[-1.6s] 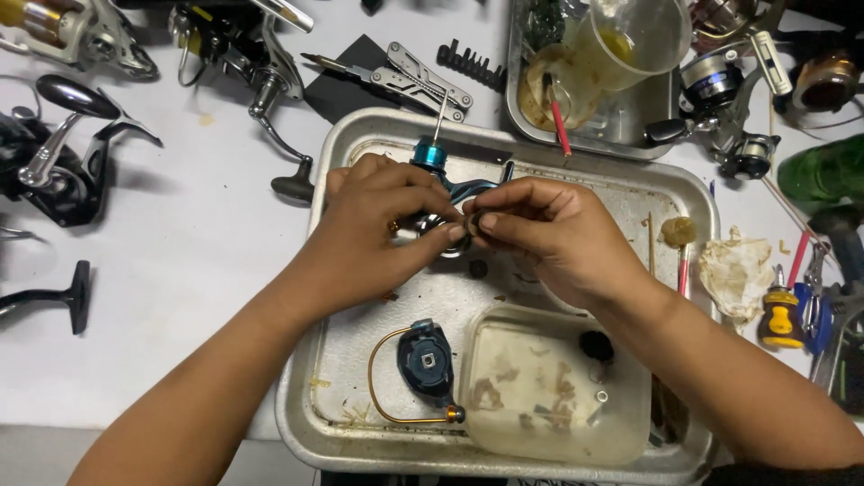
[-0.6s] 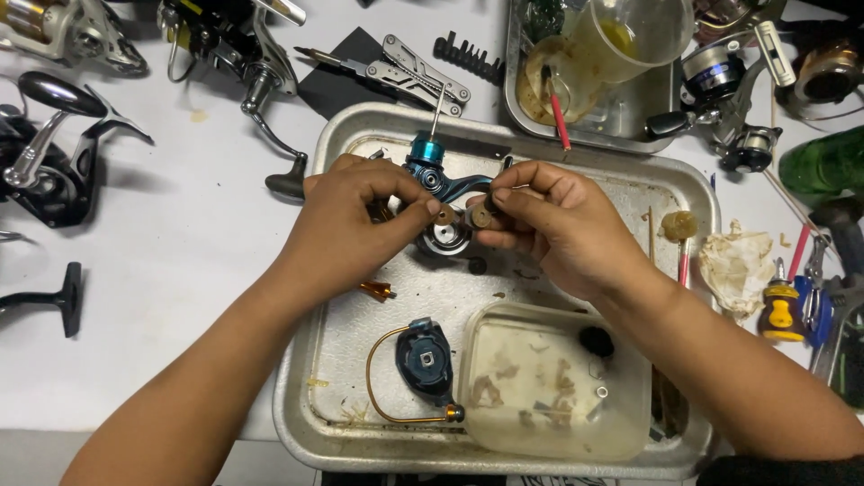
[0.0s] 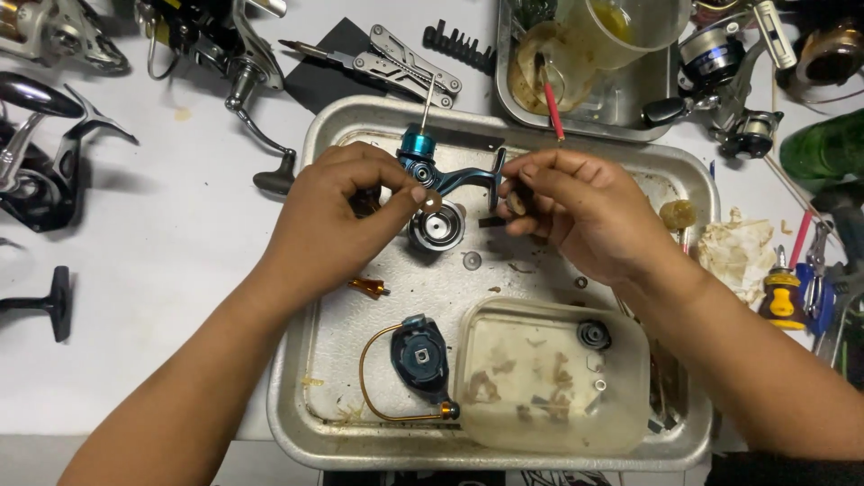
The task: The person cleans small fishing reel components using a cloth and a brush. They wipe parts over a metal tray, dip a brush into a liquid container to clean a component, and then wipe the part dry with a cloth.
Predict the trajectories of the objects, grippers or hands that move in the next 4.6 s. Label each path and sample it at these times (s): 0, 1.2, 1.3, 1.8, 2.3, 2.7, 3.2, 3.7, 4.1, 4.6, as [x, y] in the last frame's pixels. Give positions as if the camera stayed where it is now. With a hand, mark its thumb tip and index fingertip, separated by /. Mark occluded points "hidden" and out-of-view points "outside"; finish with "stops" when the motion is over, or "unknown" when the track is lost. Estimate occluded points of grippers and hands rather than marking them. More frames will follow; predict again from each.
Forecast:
brown felt washer: [431, 203] [435, 218] [435, 218] [440, 208] [428, 225] stops
brown felt washer: [516, 203] hidden hidden hidden hidden hidden [470, 215] [463, 224] [478, 219] [486, 225]
left hand: [421, 192]/[422, 195] [433, 212]/[445, 223] [434, 210]/[447, 218] [420, 193]/[425, 191] [400, 184]/[404, 187] [404, 186]/[408, 183] [438, 228]/[453, 187] [428, 214]/[443, 211] [412, 200]/[411, 188] [386, 167]/[392, 166]
right hand: [528, 176]/[504, 171] [461, 222]/[466, 196] [471, 200]/[473, 189] [455, 202]/[455, 207] [444, 222]/[452, 211] [458, 220]/[427, 228] [501, 161]/[456, 141] [473, 225]/[444, 152] [483, 206]/[456, 152] [483, 189]/[466, 142]

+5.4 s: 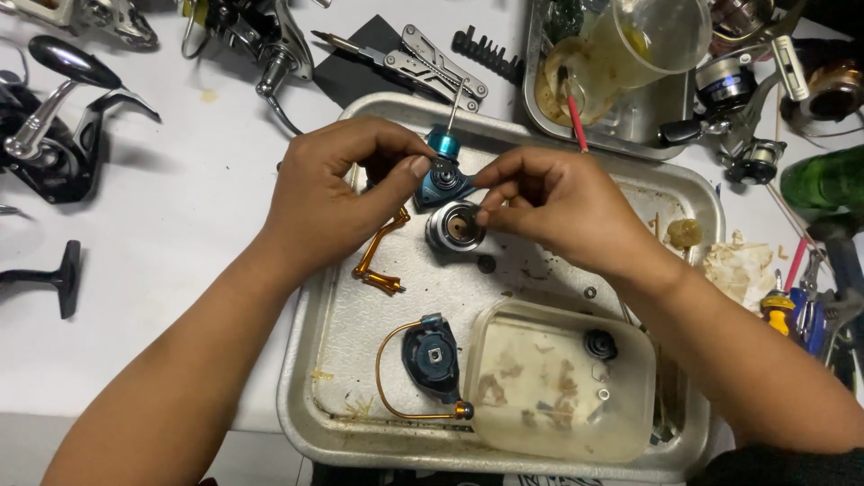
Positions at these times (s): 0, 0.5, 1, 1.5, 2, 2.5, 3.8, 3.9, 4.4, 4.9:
silver metal washer: [481, 215] [459, 226] [459, 227] [459, 227] hidden hidden hidden hidden hidden hidden
left hand: [421, 161]/[426, 163] [421, 163]/[426, 166] [429, 168]/[433, 165] [426, 163]/[431, 161] [425, 162]/[427, 161] [450, 204]/[457, 194] [424, 185]/[439, 177] [425, 185]/[440, 177] [422, 186]/[438, 175] [418, 192]/[441, 179]
right hand: [483, 217]/[477, 188] [462, 229]/[448, 196] [547, 193]/[515, 128] [483, 211]/[479, 148] [488, 224]/[456, 153] [481, 200]/[460, 184] [463, 222]/[462, 221] [462, 223]/[463, 222] [475, 208]/[476, 204] [471, 231]/[461, 221]

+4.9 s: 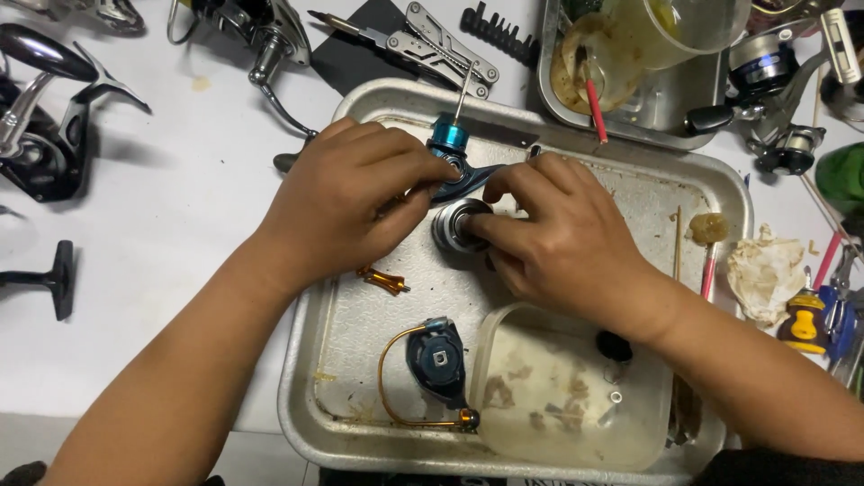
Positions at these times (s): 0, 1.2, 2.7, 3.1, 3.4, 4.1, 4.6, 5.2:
red-handled small brush: [593, 99] [593, 99] [593, 99] [593, 99] [593, 99] [691, 96] outside outside
brown felt washer: hidden hidden [738, 123] hidden hidden hidden outside outside
left hand: [425, 188]/[449, 174] [457, 259]/[459, 225] [748, 118]/[728, 131] outside outside outside outside outside
right hand: [480, 229]/[470, 218] [490, 217]/[502, 205] [739, 137]/[761, 142] [836, 75]/[847, 48] [801, 102]/[809, 65] [687, 99]/[686, 67] [744, 1]/outside outside

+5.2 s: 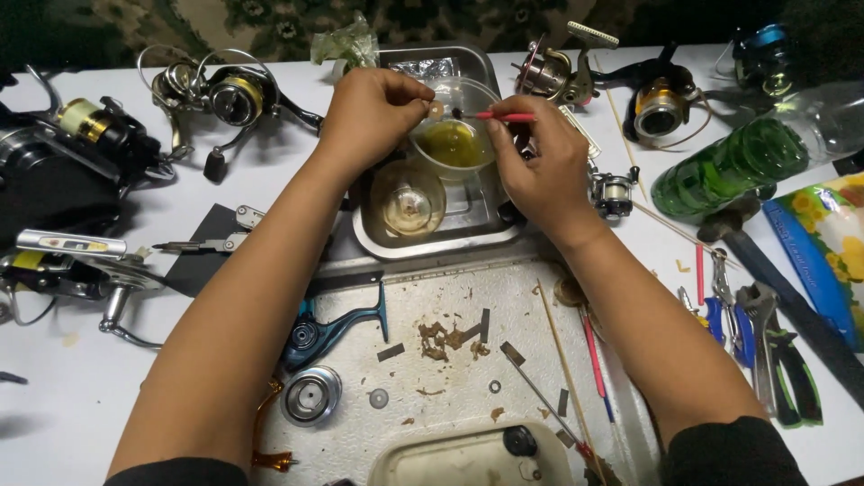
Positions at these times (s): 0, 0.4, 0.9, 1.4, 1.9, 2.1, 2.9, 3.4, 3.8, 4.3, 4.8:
red-handled small brush: [497, 116] [488, 125] [487, 135] [490, 123] [493, 130] [512, 119] [502, 122] [499, 125] stops
left hand: [429, 105]/[433, 100] [428, 113]/[436, 93] [430, 112]/[434, 94] [431, 112]/[437, 94] [430, 112]/[437, 95] [424, 99]/[435, 85] [434, 119]/[443, 108] [432, 120]/[442, 97] [433, 122]/[444, 100] [434, 128]/[445, 105] [435, 129]/[445, 105]
right hand: [492, 123]/[495, 111] [481, 132]/[486, 122] [480, 141]/[483, 131] [484, 130]/[491, 120] [488, 135]/[493, 128] [511, 119]/[516, 114] [505, 122]/[506, 117] [505, 129]/[506, 120] [482, 137]/[488, 126] [492, 131]/[492, 124] [494, 131]/[494, 123]

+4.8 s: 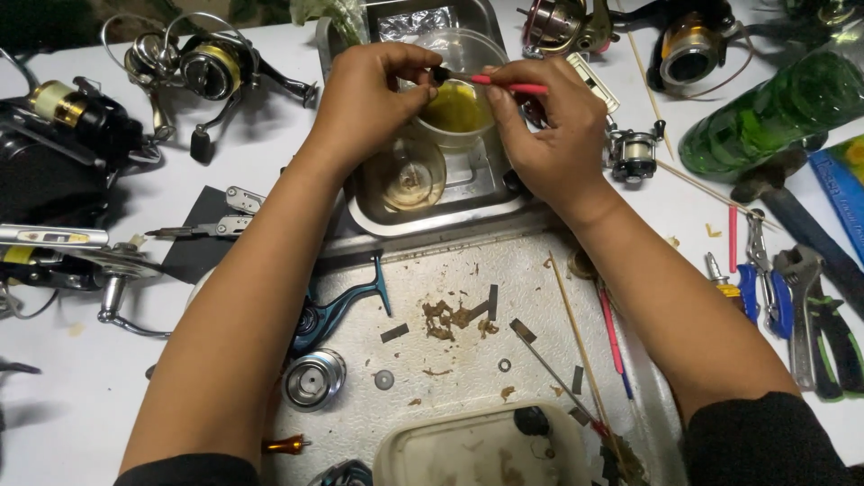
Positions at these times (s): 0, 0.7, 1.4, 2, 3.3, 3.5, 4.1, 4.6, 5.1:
right hand: [492, 87]/[492, 78] [496, 88]/[497, 81] [485, 101]/[486, 94] [486, 94]/[488, 82] [491, 92]/[493, 87] [498, 82]/[501, 73] [480, 96]/[482, 84] [488, 93]/[486, 80] [495, 84]/[494, 74]

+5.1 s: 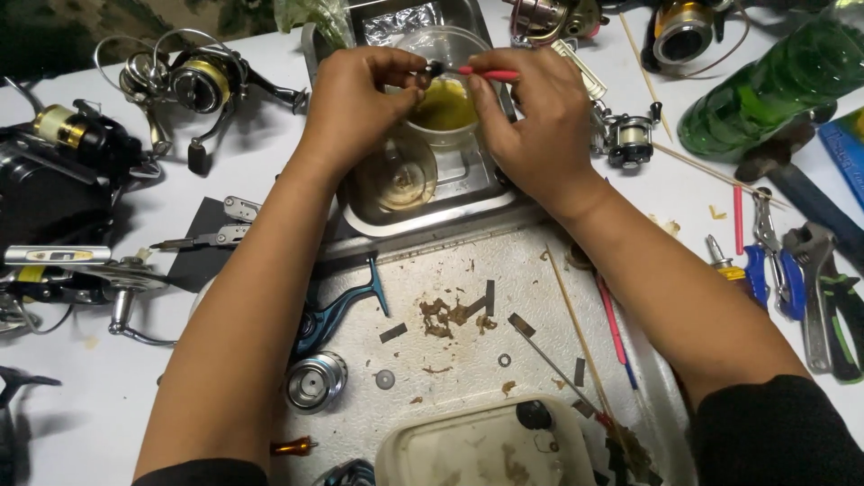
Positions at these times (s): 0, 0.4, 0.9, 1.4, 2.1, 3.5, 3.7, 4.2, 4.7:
red-handled small brush: [474, 72] [470, 77] [474, 81] [476, 71] [490, 70] [482, 80] [475, 94] [487, 71] [486, 69]
right hand: [477, 77]/[476, 67] [472, 86]/[466, 71] [473, 83]/[472, 78] [475, 78]/[474, 65] [491, 67]/[490, 61] [480, 84]/[477, 74] [471, 97]/[471, 91] [486, 71]/[485, 65] [487, 69]/[486, 64]

